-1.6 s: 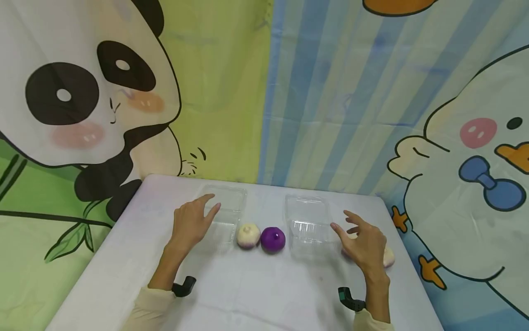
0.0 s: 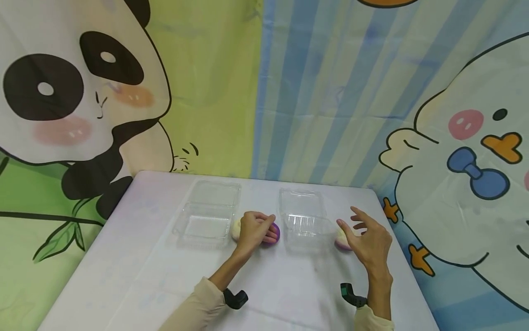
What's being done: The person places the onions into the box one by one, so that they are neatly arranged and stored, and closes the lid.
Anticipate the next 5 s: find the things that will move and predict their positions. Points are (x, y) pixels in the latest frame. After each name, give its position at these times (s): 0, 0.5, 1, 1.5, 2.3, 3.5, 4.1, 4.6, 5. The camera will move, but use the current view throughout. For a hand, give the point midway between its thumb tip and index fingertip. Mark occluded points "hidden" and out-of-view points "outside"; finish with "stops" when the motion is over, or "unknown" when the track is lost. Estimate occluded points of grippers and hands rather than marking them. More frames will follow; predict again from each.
left hand: (272, 221) (281, 223) (282, 222) (285, 225) (284, 233) (283, 236) stops
right hand: (344, 215) (350, 218) (353, 221) (356, 223) (356, 225) (356, 228) (353, 231) stops

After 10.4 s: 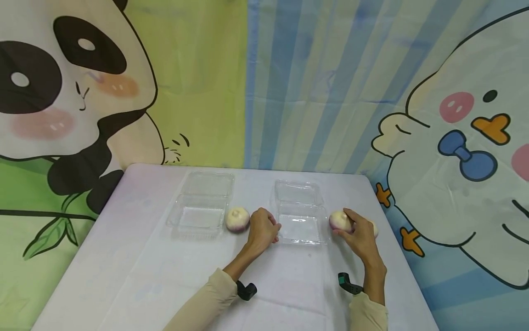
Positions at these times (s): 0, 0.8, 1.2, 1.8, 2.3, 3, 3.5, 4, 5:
white and purple onion: (341, 222) (341, 221) (342, 221) (341, 217) (335, 216) (322, 217) (315, 217) (307, 221) (297, 223)
right hand: (338, 221) (338, 221) (341, 220) (339, 216) (333, 215) (319, 217) (313, 218) (304, 221) (294, 223)

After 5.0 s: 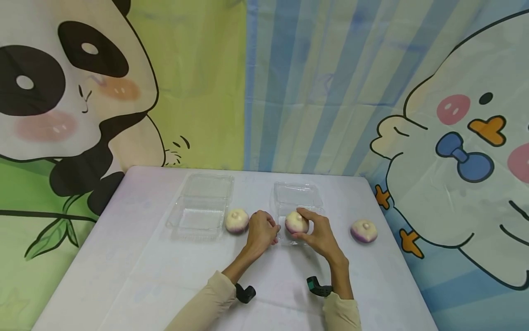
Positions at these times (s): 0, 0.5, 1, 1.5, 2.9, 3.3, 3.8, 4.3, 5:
right hand: (293, 224) (288, 225) (285, 226) (286, 227) (292, 222) (307, 218) (336, 214) (356, 218) (365, 224)

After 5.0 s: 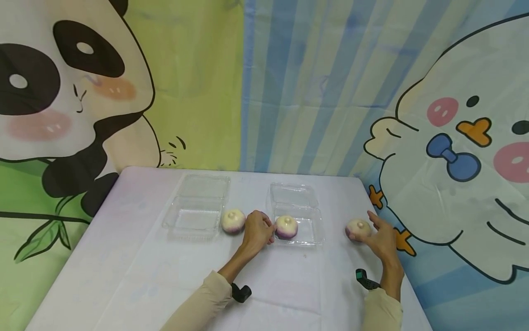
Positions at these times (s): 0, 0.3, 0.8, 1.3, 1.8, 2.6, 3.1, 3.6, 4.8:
white and purple onion: (358, 231) (358, 231) (358, 232) (357, 232) (355, 230) (347, 227) (342, 226) (337, 221) (329, 217)
right hand: (359, 223) (359, 227) (356, 229) (355, 229) (352, 226) (344, 223) (338, 222) (334, 218) (326, 214)

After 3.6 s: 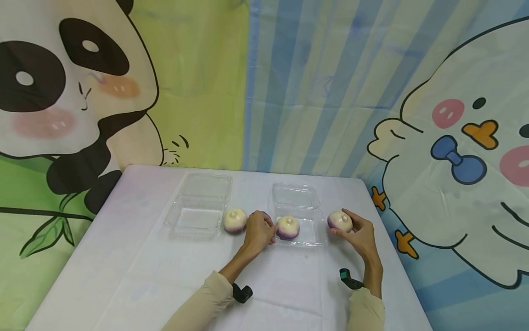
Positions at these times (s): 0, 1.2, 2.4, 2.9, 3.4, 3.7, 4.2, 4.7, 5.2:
white and purple onion: (340, 222) (332, 218) (319, 218) (316, 221) (312, 224) (311, 227) stops
right hand: (336, 219) (328, 215) (315, 216) (311, 219) (308, 224) (307, 227) stops

